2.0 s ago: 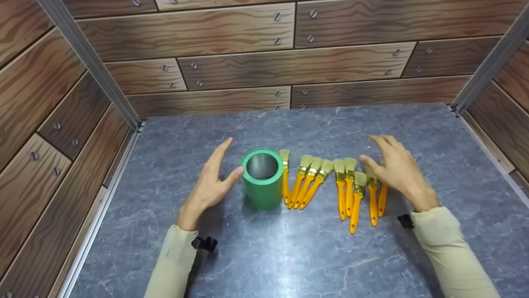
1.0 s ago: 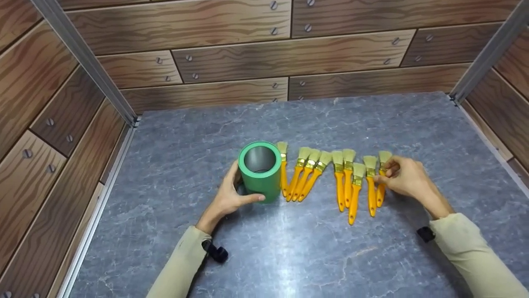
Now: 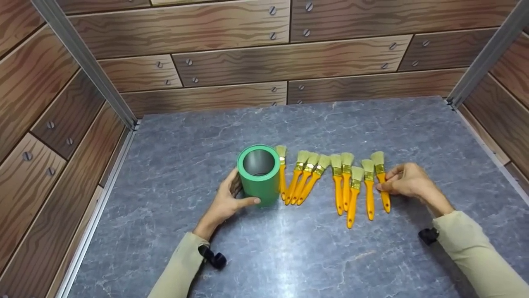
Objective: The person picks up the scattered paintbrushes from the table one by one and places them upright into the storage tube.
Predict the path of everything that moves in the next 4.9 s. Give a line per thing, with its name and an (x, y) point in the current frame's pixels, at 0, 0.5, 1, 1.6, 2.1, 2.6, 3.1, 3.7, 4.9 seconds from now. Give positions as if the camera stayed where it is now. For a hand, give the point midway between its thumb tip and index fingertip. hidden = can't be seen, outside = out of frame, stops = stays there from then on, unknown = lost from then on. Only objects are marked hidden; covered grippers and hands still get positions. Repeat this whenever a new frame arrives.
orange-handled paintbrush: (382, 180) (385, 174) (376, 158) (355, 149) (337, 139) (319, 134) (301, 130) (280, 129) (259, 170)
right hand: (385, 186) (385, 182) (378, 167) (359, 159) (342, 150) (324, 146) (307, 142) (286, 142) (275, 154)

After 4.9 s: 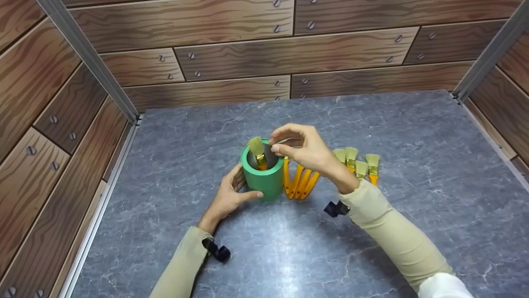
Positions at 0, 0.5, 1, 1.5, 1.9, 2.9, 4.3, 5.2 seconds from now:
orange-handled paintbrush: (374, 180) (374, 180) (374, 180) (374, 180) (374, 180) (376, 184) (360, 156) (314, 126)
right hand: (279, 148) (302, 150) (327, 156) (349, 164) (363, 173) (377, 188) (364, 166) (318, 141)

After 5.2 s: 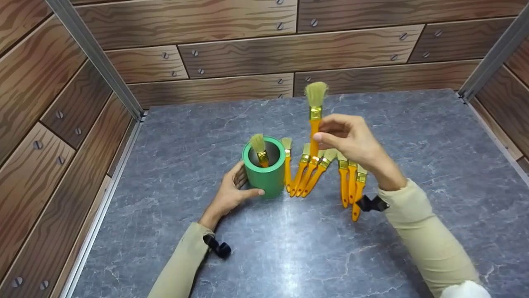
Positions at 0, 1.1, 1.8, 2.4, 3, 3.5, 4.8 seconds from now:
orange-handled paintbrush: (315, 123) (273, 128) (263, 162) stops
right hand: (319, 139) (281, 140) (275, 147) (288, 150) (322, 158) (342, 168) (363, 200)

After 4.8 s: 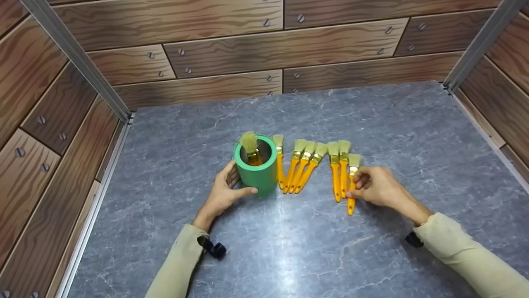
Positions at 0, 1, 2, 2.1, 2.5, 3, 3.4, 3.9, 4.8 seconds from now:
orange-handled paintbrush: (352, 184) (357, 179) (346, 144) (341, 140) (323, 131) (302, 124) (283, 121) (265, 125) (246, 156)
right hand: (355, 193) (362, 187) (350, 160) (346, 158) (329, 149) (308, 142) (290, 139) (273, 141) (267, 153)

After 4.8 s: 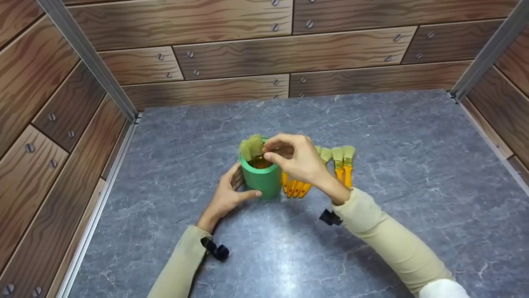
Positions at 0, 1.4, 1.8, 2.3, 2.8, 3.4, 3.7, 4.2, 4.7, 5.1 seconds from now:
orange-handled paintbrush: (348, 173) (348, 173) (348, 173) (348, 173) (348, 175) (348, 174) (349, 173) (350, 161) (335, 144) (317, 133)
right hand: (272, 157) (333, 165) (343, 171) (352, 181) (353, 183) (355, 183) (355, 183) (356, 171) (339, 159) (322, 149)

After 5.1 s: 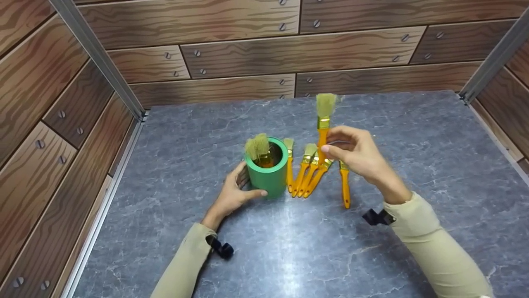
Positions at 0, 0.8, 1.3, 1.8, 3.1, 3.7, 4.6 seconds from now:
orange-handled paintbrush: (323, 132) (280, 128) (267, 134) (256, 158) stops
right hand: (328, 149) (287, 143) (275, 147) (274, 150) (331, 164) (346, 179) (353, 186)

